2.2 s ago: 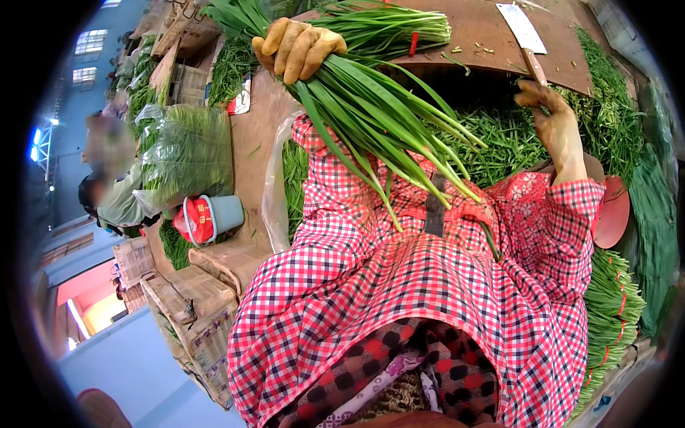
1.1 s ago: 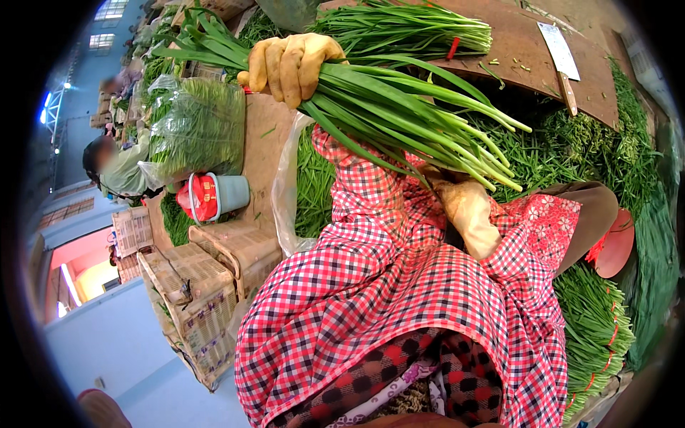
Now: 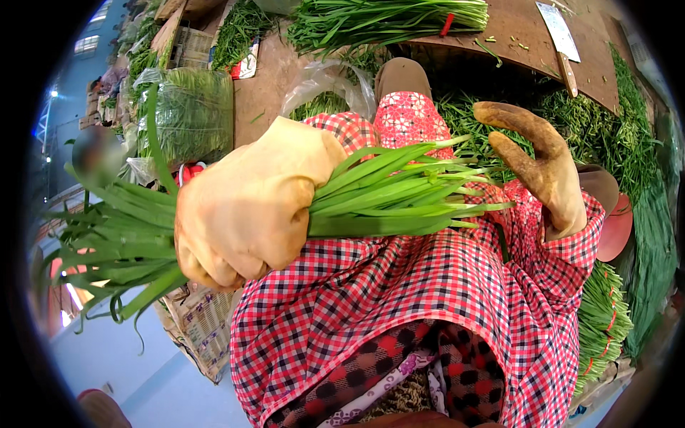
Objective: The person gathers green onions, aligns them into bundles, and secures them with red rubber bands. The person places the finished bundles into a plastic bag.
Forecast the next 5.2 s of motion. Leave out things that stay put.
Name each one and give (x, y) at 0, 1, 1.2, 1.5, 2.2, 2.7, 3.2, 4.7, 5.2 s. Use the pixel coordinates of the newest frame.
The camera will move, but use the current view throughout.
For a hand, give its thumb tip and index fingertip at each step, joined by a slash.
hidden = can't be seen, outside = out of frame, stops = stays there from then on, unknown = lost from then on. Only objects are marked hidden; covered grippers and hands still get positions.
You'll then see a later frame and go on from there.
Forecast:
bunch of green onions: hidden (325, 120) (333, 101) (364, 74) (599, 55) outside outside outside outside
right hand: (499, 139)/(491, 111) (416, 209)/(407, 165) (411, 186)/(407, 160) (434, 175)/(433, 163) unknown

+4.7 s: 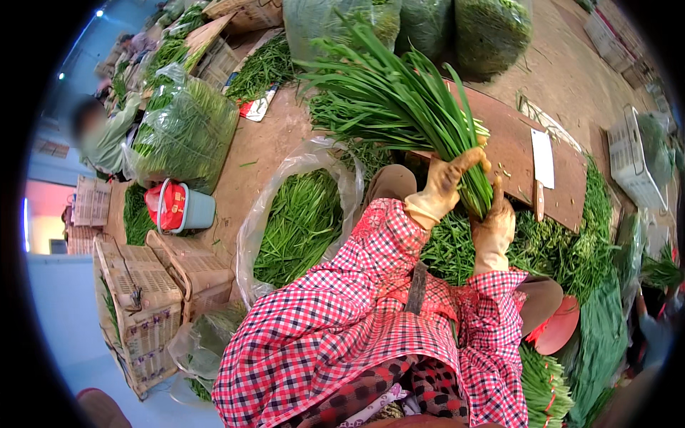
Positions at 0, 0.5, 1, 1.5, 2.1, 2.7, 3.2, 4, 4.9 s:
bunch of green onions: (428, 107) (423, 50) (410, 85) (405, 96) (405, 107) (404, 104) (400, 110) (406, 109) (406, 112)
left hand: (465, 153)/(481, 144) (475, 72)/(478, 60) (395, 72)/(392, 58) (432, 160)/(431, 107) (434, 148)/(453, 102) (438, 138)/(451, 93) (442, 138)/(453, 96) (444, 134)/(453, 89) (440, 142)/(457, 108)
right hand: (471, 213)/(503, 179) (507, 139)/(516, 103) (485, 128)/(481, 109) (484, 132)/(484, 128) (489, 140)/(487, 118) (451, 123)/(450, 111) (466, 150)/(469, 149) (450, 137)/(449, 122) (498, 195)/(499, 165)

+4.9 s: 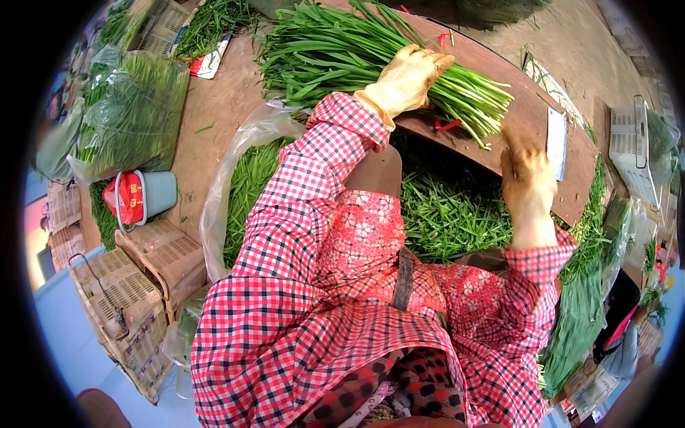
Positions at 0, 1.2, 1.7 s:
red band: (447, 125) (448, 123) (462, 102)
left hand: (426, 95)/(451, 58) (435, 108)/(446, 56) (434, 106)/(450, 56)
right hand: (496, 168)/(500, 135) (436, 125)/(439, 122) (449, 107)/(449, 106)

